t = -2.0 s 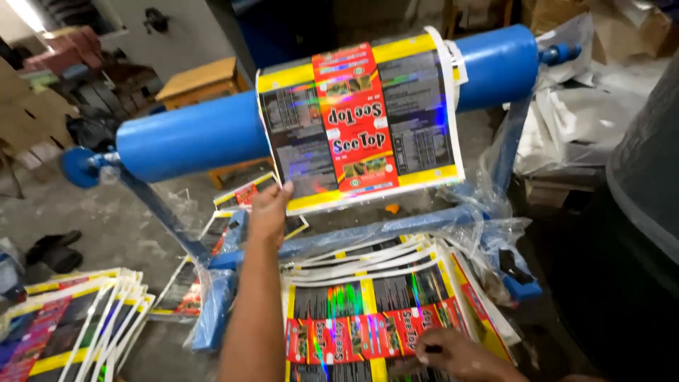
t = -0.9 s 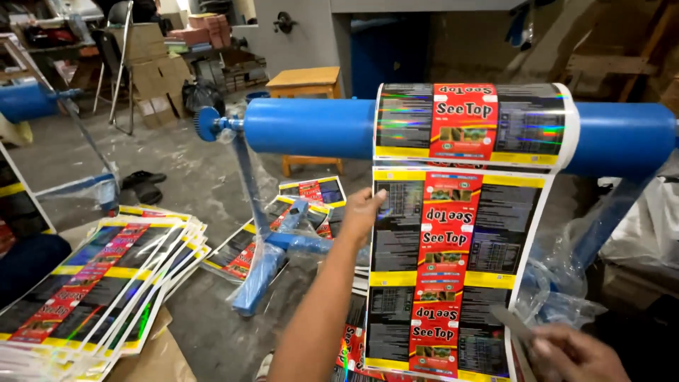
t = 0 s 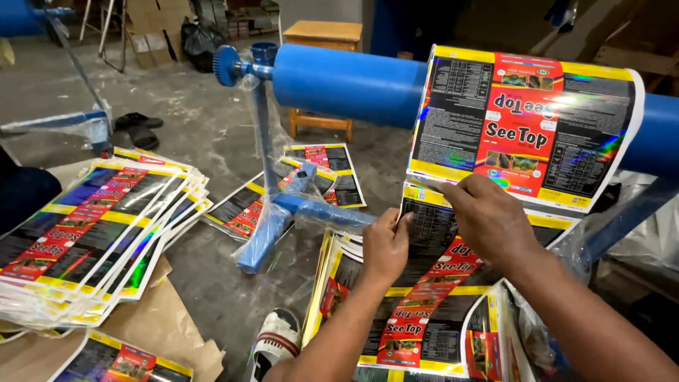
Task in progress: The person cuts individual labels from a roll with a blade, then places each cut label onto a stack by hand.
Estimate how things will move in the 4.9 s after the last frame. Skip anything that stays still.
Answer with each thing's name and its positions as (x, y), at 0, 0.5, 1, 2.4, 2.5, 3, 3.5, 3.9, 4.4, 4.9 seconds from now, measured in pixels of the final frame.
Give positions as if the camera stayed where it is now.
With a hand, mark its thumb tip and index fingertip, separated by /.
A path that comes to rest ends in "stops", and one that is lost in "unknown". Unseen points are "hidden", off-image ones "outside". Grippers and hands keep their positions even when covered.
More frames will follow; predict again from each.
metal blade: (426, 184) (423, 184) (422, 185) (543, 210) (549, 211) (572, 217) (500, 293) (459, 335) (422, 375) (429, 346)
roll of SeeTop labels: (528, 115) (528, 115) (528, 115) (528, 115) (528, 115) (528, 115) (528, 115) (528, 115) (528, 115) (531, 99)
SeeTop label sheet: (440, 284) (438, 290) (435, 293) (431, 295) (429, 296) (427, 297) (417, 300) (394, 297) (389, 330) (365, 314)
left hand: (410, 214)/(404, 224) (409, 215)/(404, 224) (408, 216)/(400, 227) (410, 215)/(405, 224) (410, 214)/(405, 224) (409, 213)/(406, 223) (405, 216)/(403, 224) (314, 294)/(317, 292) (363, 299)/(357, 292) (421, 150)/(419, 150)
right hand: (461, 207)/(441, 184) (459, 211)/(440, 187) (456, 213)/(435, 186) (577, 239)/(557, 213) (580, 238)/(561, 213) (599, 250)/(580, 223) (635, 267)/(627, 238) (524, 324)/(526, 320) (438, 369)/(439, 372) (448, 349)/(447, 345)

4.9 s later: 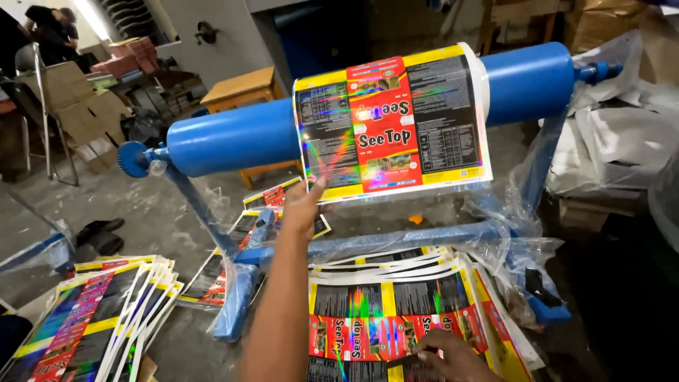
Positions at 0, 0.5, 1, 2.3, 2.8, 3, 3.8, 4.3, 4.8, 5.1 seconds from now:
metal blade: (403, 361) (456, 329) (463, 312) hidden hidden hidden hidden hidden hidden hidden
roll of SeeTop labels: (387, 106) (396, 95) (392, 98) (385, 132) stops
SeeTop label sheet: (387, 143) (400, 166) (400, 240) (367, 323) (367, 327) (367, 328) (367, 326) (371, 326) (375, 330) (375, 324)
left hand: (325, 178)/(327, 177) (338, 266)/(341, 262) (330, 182)/(336, 184) (330, 268)/(332, 270) (331, 269)/(333, 273) (331, 269)/(333, 275) (327, 269)/(332, 272) (327, 269)/(332, 268) (327, 267)/(333, 273) (329, 265)/(332, 274)
right hand: (421, 358)/(421, 353) (456, 348)/(452, 343) (462, 328)/(458, 326) (356, 242)/(327, 219) (356, 247)/(328, 224) (359, 246)/(329, 224) (407, 247)/(372, 218) (444, 241)/(411, 213) (495, 236)/(461, 203) (515, 232)/(484, 201)

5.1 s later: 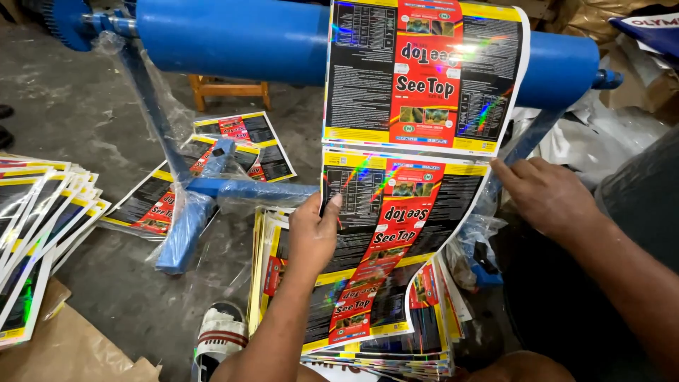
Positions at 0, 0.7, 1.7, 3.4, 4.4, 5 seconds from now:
metal blade: hidden hidden (377, 309) (411, 247) (346, 160) (400, 167)
roll of SeeTop labels: (426, 64) (426, 64) (426, 64) (449, 51) (436, 73) (436, 73)
SeeTop label sheet: (373, 261) (351, 262) (344, 278) (281, 280) stops
SeeTop label sheet: hidden hidden hidden (398, 222) (377, 278) (379, 281)
left hand: (339, 196)/(336, 206) (279, 218)/(284, 216) (307, 337)/(311, 343) (345, 144)/(348, 144) (342, 206)/(337, 202) (344, 206)/(341, 205)
right hand: (518, 194)/(498, 161) (526, 207)/(522, 192) (397, 309)/(395, 303) (434, 256)/(430, 246) (389, 185)/(364, 161) (437, 196)/(415, 169)

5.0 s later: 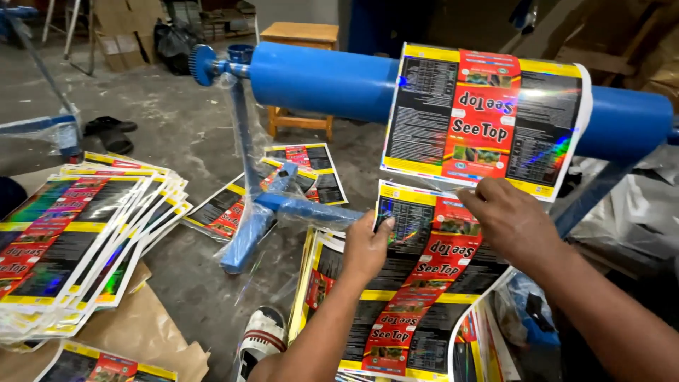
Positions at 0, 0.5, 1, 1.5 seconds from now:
metal blade: (448, 189) (508, 201) (559, 212) hidden
right hand: (482, 218)/(462, 192) (541, 228)/(522, 203) (592, 246)/(570, 216) (607, 253)/(594, 219)

